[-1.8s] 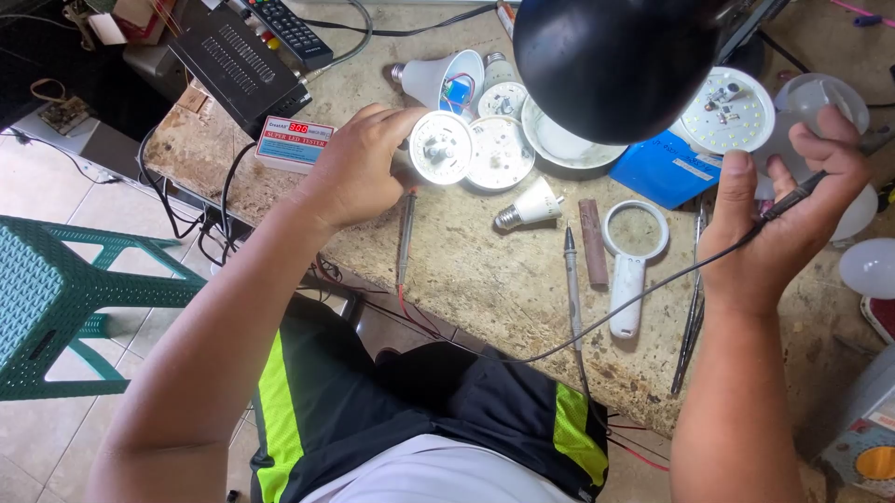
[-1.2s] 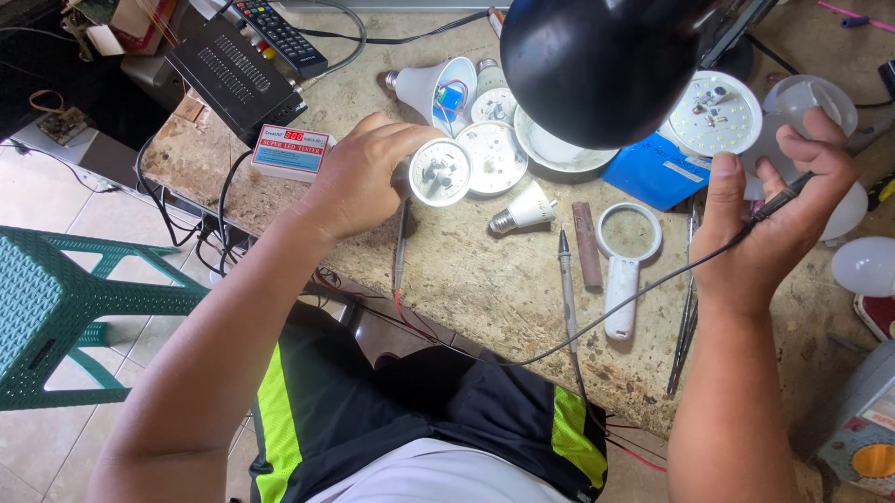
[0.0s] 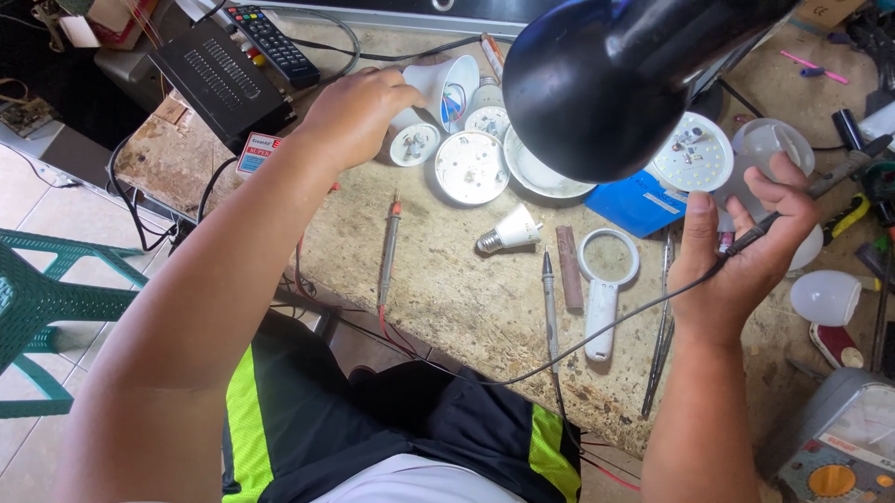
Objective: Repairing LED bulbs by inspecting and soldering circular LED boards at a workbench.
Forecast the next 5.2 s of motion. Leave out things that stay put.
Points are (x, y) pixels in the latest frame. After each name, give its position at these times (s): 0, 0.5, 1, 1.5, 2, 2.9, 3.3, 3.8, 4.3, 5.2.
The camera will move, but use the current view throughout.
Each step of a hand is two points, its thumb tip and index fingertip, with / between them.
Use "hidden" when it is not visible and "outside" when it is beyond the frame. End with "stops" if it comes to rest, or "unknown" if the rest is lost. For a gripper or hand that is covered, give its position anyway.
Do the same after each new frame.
white LED bulb without dome: (410, 140) (412, 139) (416, 146) (416, 167) (422, 161) (355, 166) stops
white LED bulb without dome, with handwritten numbers: (487, 115) (487, 115) (487, 115) (487, 115) (487, 115) hidden hidden (438, 120) (442, 215) (460, 229)
black test probe: (762, 231) (766, 226) (761, 229) (763, 231) (764, 233) (776, 223) (782, 223) (772, 232) (748, 236) (732, 232)
left hand: (361, 116)/(424, 106) (401, 166)/(387, 140) (413, 152)/(364, 144) (414, 195)/(391, 178) (414, 145)/(425, 155) (468, 97)/(506, 78) (479, 117)/(503, 74) (423, 161)/(430, 132) (454, 254)/(425, 221) (469, 268)/(435, 253)
right hand: (703, 196)/(753, 192) (704, 196)/(751, 187) (704, 197)/(751, 185) (704, 198)/(751, 189) (708, 199)/(752, 186) (714, 196)/(762, 185) (715, 198)/(769, 185) (721, 195)/(765, 187) (705, 199)/(742, 191) (694, 195)/(725, 186)

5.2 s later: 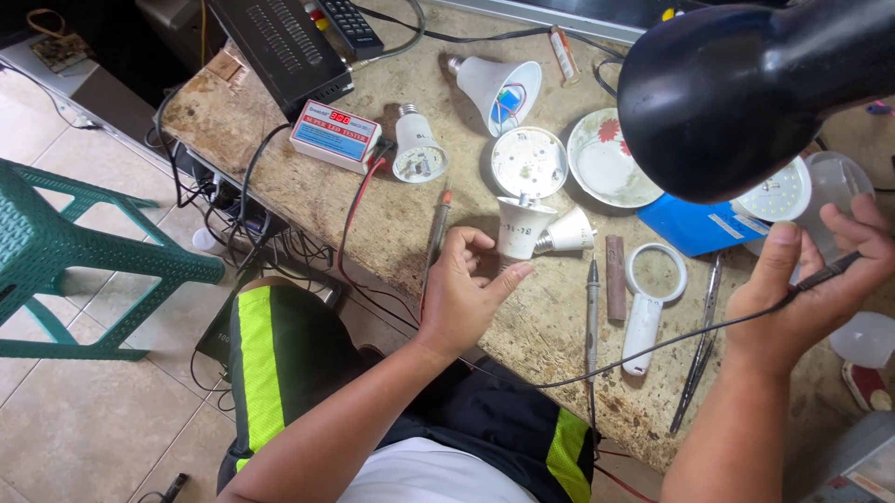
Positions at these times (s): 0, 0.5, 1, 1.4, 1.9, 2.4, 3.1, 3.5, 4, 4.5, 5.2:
white LED bulb without dome, with handwritten numbers: (522, 228) (522, 227) (527, 231) (506, 260) (512, 257) (514, 265) (510, 268) (502, 257) (493, 229) stops
black test probe: (829, 271) (830, 267) (832, 270) (835, 272) (826, 273) (825, 270) (828, 271) (842, 277) (870, 308) (699, 264) (529, 220)
red-tipped grey test probe: (436, 235) (436, 235) (436, 235) (436, 235) (436, 235) (436, 235) (436, 235) (438, 236) (440, 237) (429, 251) (414, 317)
left hand: (529, 269)/(492, 249) (530, 270)/(492, 247) (533, 277)/(500, 236) (507, 275)/(503, 242) (514, 281)/(504, 242) (514, 284)/(510, 243) (504, 277)/(515, 244) (494, 234)/(511, 225) (426, 227)/(454, 210) (410, 271)/(437, 255) (407, 321)/(425, 310)
right hand: (793, 228)/(826, 222) (788, 229)/(821, 223) (790, 230)/(825, 222) (789, 233)/(825, 226) (788, 231)/(821, 229) (784, 231)/(816, 226) (787, 230)/(819, 225) (798, 238)/(831, 231) (867, 261)/(886, 245) outside/(893, 363) (454, 274)/(498, 234)

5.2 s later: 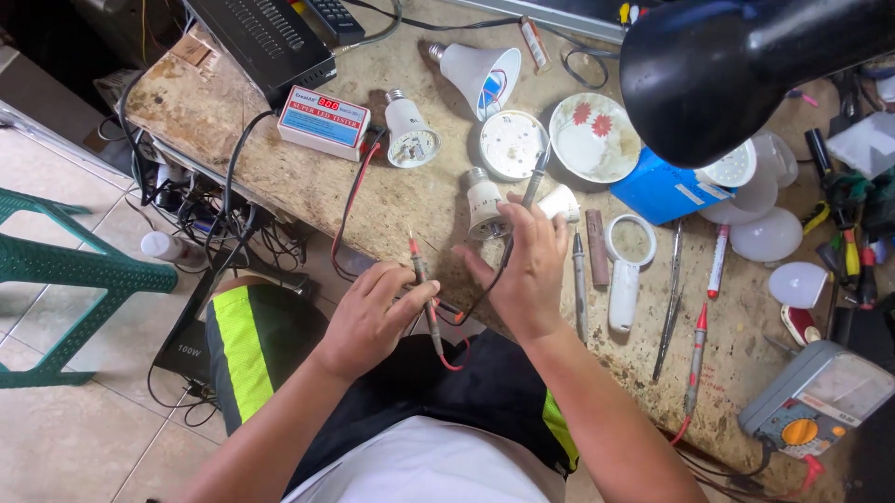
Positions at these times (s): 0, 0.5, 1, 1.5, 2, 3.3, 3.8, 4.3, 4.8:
white LED bulb without dome, with handwritten numbers: (487, 208) (491, 209) (491, 184) (496, 179) (507, 183) (493, 201) stops
black test probe: (530, 193) (533, 188) (537, 165) (581, 183) (586, 211) (567, 227) stops
red-tipped grey test probe: (425, 293) (389, 256) (433, 208) (440, 202) (458, 216) (447, 233) stops
left hand: (420, 298)/(438, 285) (408, 246)/(412, 212) (465, 192)/(459, 173) (475, 184)/(474, 168) (490, 194)/(489, 178) (477, 208)/(475, 194) (480, 206)/(480, 189) stops
right hand: (459, 250)/(503, 208) (460, 224)/(508, 188) (467, 206)/(521, 167) (565, 183)/(582, 152) (562, 183)/(562, 177) (529, 204)/(535, 201) stops

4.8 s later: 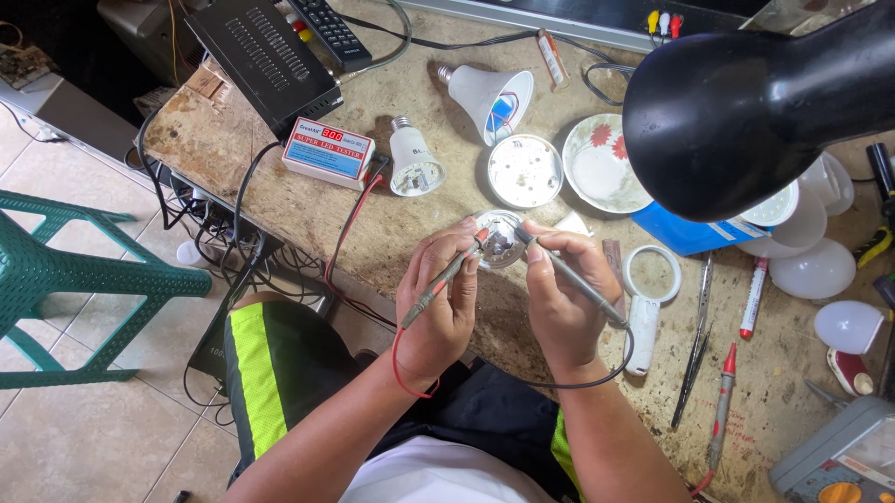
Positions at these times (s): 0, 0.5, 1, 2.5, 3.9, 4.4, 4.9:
white LED bulb without dome, with handwritten numbers: (498, 239) (504, 235) (505, 233) (507, 239) (481, 249) stops
black test probe: (571, 277) (577, 269) (580, 269) (584, 270) (588, 340) (580, 351) (580, 351)
red-tipped grey test probe: (441, 281) (443, 273) (448, 271) (442, 276) (544, 336) (539, 345) (539, 345)
white marker pen with red end: (754, 299) (754, 299) (754, 299) (754, 299) (754, 299) (758, 290) (713, 354)
pink translucent marker cap: (762, 267) (762, 267) (762, 267) (762, 267) (762, 267) (762, 267) (664, 310)
left hand: (473, 256)/(473, 242) (475, 250)/(477, 237) (480, 248)/(482, 235) (478, 251)/(481, 243) (534, 332)/(565, 312) (501, 328)/(518, 317) (558, 352)/(558, 299)
right hand: (533, 247)/(538, 245) (540, 241)/(543, 238) (540, 240)/(542, 237) (540, 241)/(542, 238) (595, 331)/(584, 312) (756, 323)/(773, 305) (759, 400)/(771, 389)

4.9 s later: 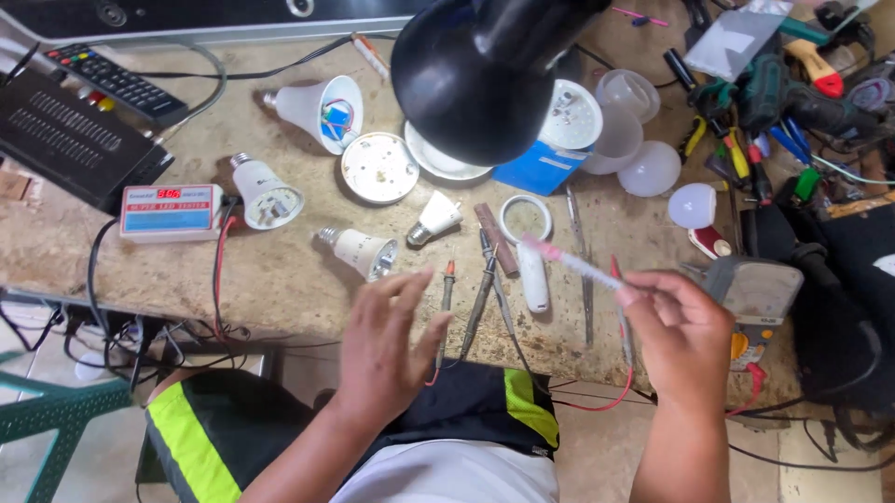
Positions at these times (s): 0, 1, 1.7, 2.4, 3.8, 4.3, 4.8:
white marker pen with red end: (587, 270) (648, 270) (462, 244) (429, 244) (423, 246) stops
pink translucent marker cap: (540, 247) (330, 318) (335, 251) (304, 243) (299, 247) (295, 248) (292, 248)
left hand: (448, 319)/(425, 272) (356, 317)/(326, 305) (388, 290)/(340, 253) (370, 279)/(315, 257) stops
right hand: (623, 293)/(628, 280) (622, 275)/(603, 262) (408, 234)/(416, 223) (377, 246)/(386, 240) stops

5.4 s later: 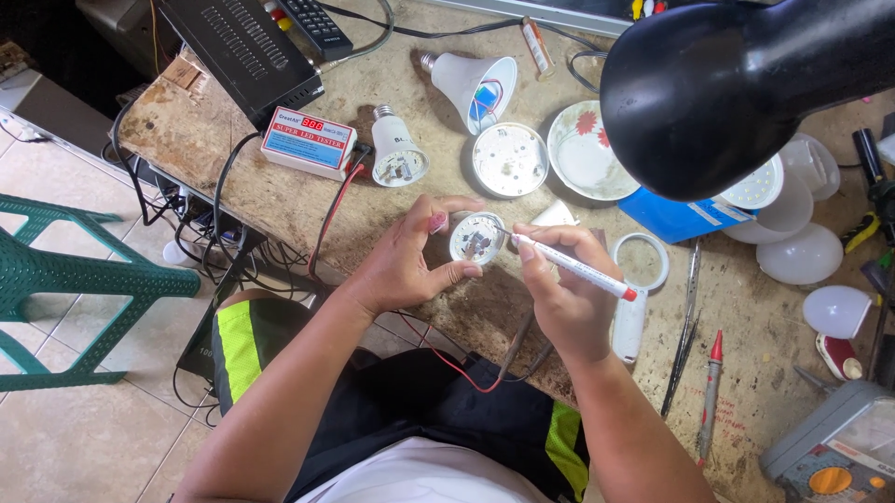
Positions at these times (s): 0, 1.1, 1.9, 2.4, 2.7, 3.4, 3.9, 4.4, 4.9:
white LED bulb without dome, with handwritten numbers: (475, 239) (473, 237) (473, 237) (478, 249) (480, 251) (472, 277) (416, 255) (416, 255) (492, 229)
black test probe: (555, 358) (555, 358) (555, 358) (555, 358) (567, 357) (529, 380) (519, 390) (423, 470) (544, 266)
red-tipped grey test probe: (517, 342) (517, 342) (517, 342) (517, 342) (517, 342) (518, 359) (511, 365) (419, 468) (414, 316)
white marker pen with red end: (575, 267) (509, 288) (672, 298) stops
pink translucent marker cap: (438, 222) (464, 262) (689, 266) stops
left hand: (485, 271)/(446, 235) (487, 279)/(454, 254) (453, 280)/(465, 225) (441, 263)/(488, 229) (442, 258)/(487, 228) (454, 275)/(483, 243) (471, 306)/(471, 278) (460, 386)/(475, 357) (460, 275)/(455, 256)
right hand: (524, 241)/(532, 241) (465, 280)/(467, 267) (722, 359)/(718, 318) (565, 337)/(550, 326) (555, 346)/(552, 333) (569, 349)/(535, 351) (538, 373)/(544, 365) (460, 431)/(477, 437) (475, 275)/(533, 246)

